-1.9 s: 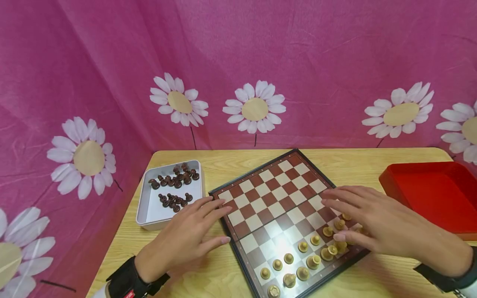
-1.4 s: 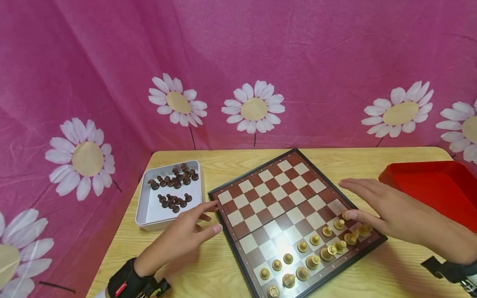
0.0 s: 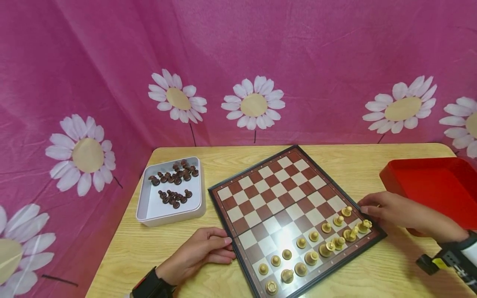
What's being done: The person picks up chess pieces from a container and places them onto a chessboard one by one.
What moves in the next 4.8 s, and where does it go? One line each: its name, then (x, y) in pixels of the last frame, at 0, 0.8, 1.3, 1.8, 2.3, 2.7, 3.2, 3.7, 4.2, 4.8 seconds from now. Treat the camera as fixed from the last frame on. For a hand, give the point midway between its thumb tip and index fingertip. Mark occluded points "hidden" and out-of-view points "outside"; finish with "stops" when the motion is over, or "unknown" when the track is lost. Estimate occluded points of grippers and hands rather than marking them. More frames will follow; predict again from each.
left hand: (234, 235) (235, 235) (235, 234) (235, 234) (234, 235) (235, 234) (233, 227) (232, 224) (232, 223) (231, 219)
right hand: (358, 206) (356, 211) (356, 211) (356, 211) (356, 211) (357, 211) (357, 215) (358, 222) (359, 224) (359, 229)

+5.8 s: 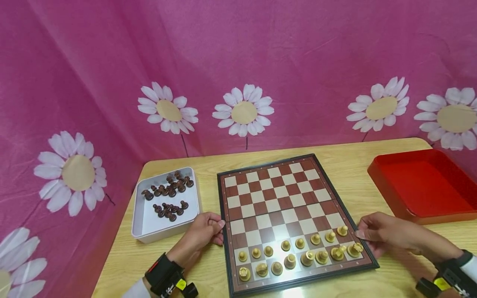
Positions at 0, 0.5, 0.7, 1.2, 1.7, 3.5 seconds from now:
left hand: (228, 219) (228, 217) (228, 216) (228, 216) (228, 215) (188, 187)
right hand: (355, 234) (358, 242) stops

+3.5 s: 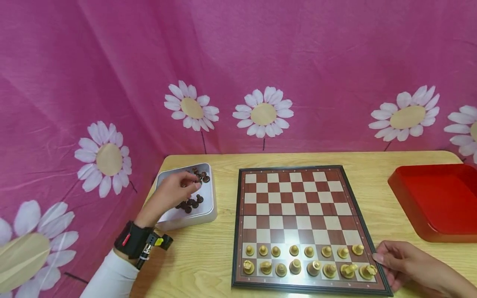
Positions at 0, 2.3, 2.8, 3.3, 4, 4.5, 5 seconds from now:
dark brown chess rook: (206, 178) (205, 179) (202, 171) (226, 163) (250, 173) stops
left hand: (205, 182) (210, 173) (206, 165) (229, 159) (254, 166) stops

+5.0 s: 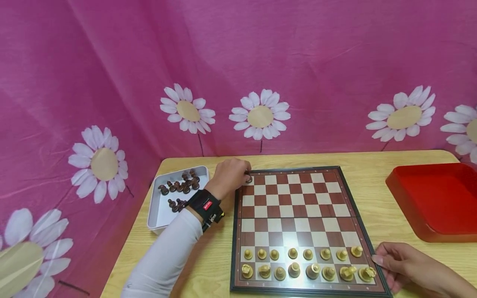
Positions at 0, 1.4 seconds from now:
left hand: (252, 172) (199, 171)

